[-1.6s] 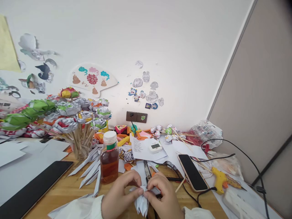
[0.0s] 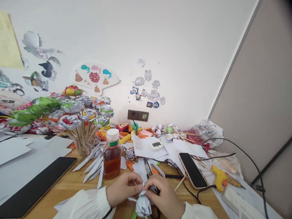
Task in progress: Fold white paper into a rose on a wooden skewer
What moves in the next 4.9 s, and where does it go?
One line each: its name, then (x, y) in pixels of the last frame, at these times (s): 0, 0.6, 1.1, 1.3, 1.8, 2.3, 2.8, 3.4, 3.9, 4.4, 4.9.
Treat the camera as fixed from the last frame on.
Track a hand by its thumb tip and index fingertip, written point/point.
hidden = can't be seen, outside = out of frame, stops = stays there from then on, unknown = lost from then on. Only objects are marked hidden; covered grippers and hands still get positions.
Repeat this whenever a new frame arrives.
white and green paper rose: (143, 203) (141, 203) (140, 201) (140, 201) (146, 189) (145, 193) (144, 193) (145, 202) (143, 202) (143, 204) (142, 206)
left hand: (146, 185)/(142, 187) (145, 185)/(139, 187) (144, 182)/(138, 184) (145, 183)/(138, 184) (142, 177)/(140, 180) (147, 186)/(147, 185) (147, 189)/(147, 185) (149, 191)/(143, 192) (142, 191)/(142, 192) (138, 193)/(142, 196) (138, 193)/(140, 199)
right hand: (146, 191)/(144, 192) (144, 197)/(141, 201) (144, 205)/(135, 196) (144, 211)/(135, 202) (152, 176)/(150, 173) (150, 183)/(152, 183) (151, 186)/(151, 189) (146, 191)/(148, 187) (148, 190)/(148, 188) (149, 194)/(147, 190) (146, 195)/(146, 197)

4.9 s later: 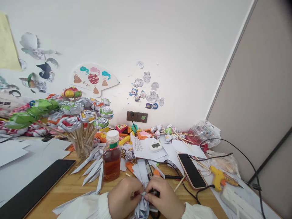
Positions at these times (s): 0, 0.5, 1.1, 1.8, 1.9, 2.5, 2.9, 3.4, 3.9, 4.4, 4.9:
white and green paper rose: (142, 207) (144, 203) (140, 205) (138, 203) (138, 203) (137, 203) (141, 197) (145, 195) (147, 195) (148, 196) (143, 204)
left hand: (138, 195)/(140, 201) (145, 184)/(143, 186) (146, 185)/(139, 189) (145, 181)/(137, 185) (145, 181)/(138, 185) (144, 182)/(137, 186) (144, 179)/(139, 182) (144, 182)/(145, 173) (148, 189)/(150, 184) (145, 191)/(149, 188) (146, 198)/(141, 194)
right hand: (146, 197)/(147, 198) (147, 190)/(146, 192) (144, 197)/(139, 201) (145, 203)/(136, 194) (145, 198)/(137, 191) (141, 207)/(135, 197) (150, 194)/(144, 185) (151, 181)/(150, 180) (150, 188)/(150, 185) (151, 189)/(152, 192) (144, 192)/(149, 193)

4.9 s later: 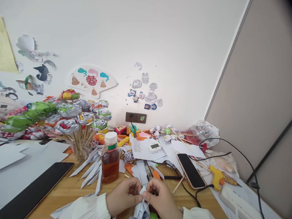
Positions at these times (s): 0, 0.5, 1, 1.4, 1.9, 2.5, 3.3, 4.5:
white and green paper rose: (142, 206) (141, 208) (140, 208) (141, 210) (140, 207) (138, 206) (143, 198) (145, 201)
left hand: (145, 199)/(140, 196) (141, 199)/(139, 196) (139, 195)/(140, 196) (142, 196)/(140, 198) (143, 192)/(139, 194) (142, 189)/(138, 189) (146, 188)/(145, 185) (143, 195)/(148, 197)
right hand: (143, 193)/(148, 194) (145, 200)/(148, 195) (147, 199)/(148, 197) (148, 200)/(144, 199) (143, 196)/(137, 198) (143, 214)/(135, 203) (148, 188)/(149, 187) (150, 195)/(148, 194)

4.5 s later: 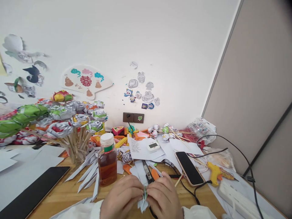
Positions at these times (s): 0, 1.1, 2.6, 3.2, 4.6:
white and green paper rose: (143, 201) (143, 200) (140, 217) (139, 212) (141, 199)
left hand: (141, 195)/(147, 197) (140, 191)/(143, 196) (136, 206)/(140, 206) (140, 197)/(139, 199) (136, 174)/(141, 184)
right hand: (149, 195)/(146, 195) (148, 190)/(149, 194) (144, 203)/(142, 206) (140, 198)/(142, 200) (148, 185)/(149, 181)

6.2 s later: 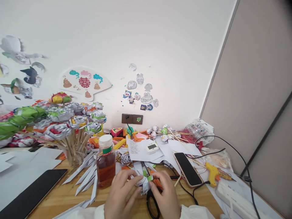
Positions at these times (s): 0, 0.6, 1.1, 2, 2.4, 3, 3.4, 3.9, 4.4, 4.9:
white and green paper rose: (144, 184) (144, 194) (140, 210) (140, 213) (138, 212) (141, 210) (138, 210) (138, 209) stops
left hand: (139, 187)/(143, 179) (141, 190)/(144, 190) (143, 199)/(138, 201) (137, 205)/(141, 205) (137, 199)/(142, 200) (141, 190)/(141, 191) (143, 189)/(137, 193) (143, 185)/(137, 192) (140, 185)/(136, 189) (140, 186)/(137, 191)
right hand: (152, 182)/(151, 177) (148, 191)/(146, 189) (142, 199)/(146, 198) (145, 206)/(142, 203) (146, 202)/(143, 199) (145, 197)/(142, 199) (144, 199)/(138, 203) (141, 207)/(136, 198) (140, 209)/(134, 200) (140, 207)/(137, 203)

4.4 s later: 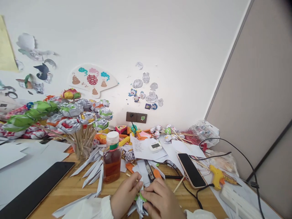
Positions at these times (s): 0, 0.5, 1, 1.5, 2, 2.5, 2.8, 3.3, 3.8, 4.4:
white and green paper rose: (140, 204) (140, 204) (141, 205) (141, 202) (143, 199) (143, 205) (144, 199) (146, 198) (147, 198) (145, 207)
left hand: (145, 182)/(141, 186) (145, 183)/(141, 187) (145, 183)/(142, 188) (143, 181)/(140, 186) (144, 180)/(141, 185) (142, 175)/(140, 184) (142, 174)/(143, 184) (145, 187)/(148, 183) (146, 190)/(147, 188) (149, 195)/(144, 196)
right hand: (144, 205)/(139, 196) (145, 203)/(142, 199) (146, 200)/(143, 198) (150, 203)/(144, 198) (153, 201)/(147, 201) (145, 194)/(144, 186) (149, 186)/(152, 184) (153, 187)/(153, 188) (152, 188)/(150, 190) (149, 196)/(151, 197)

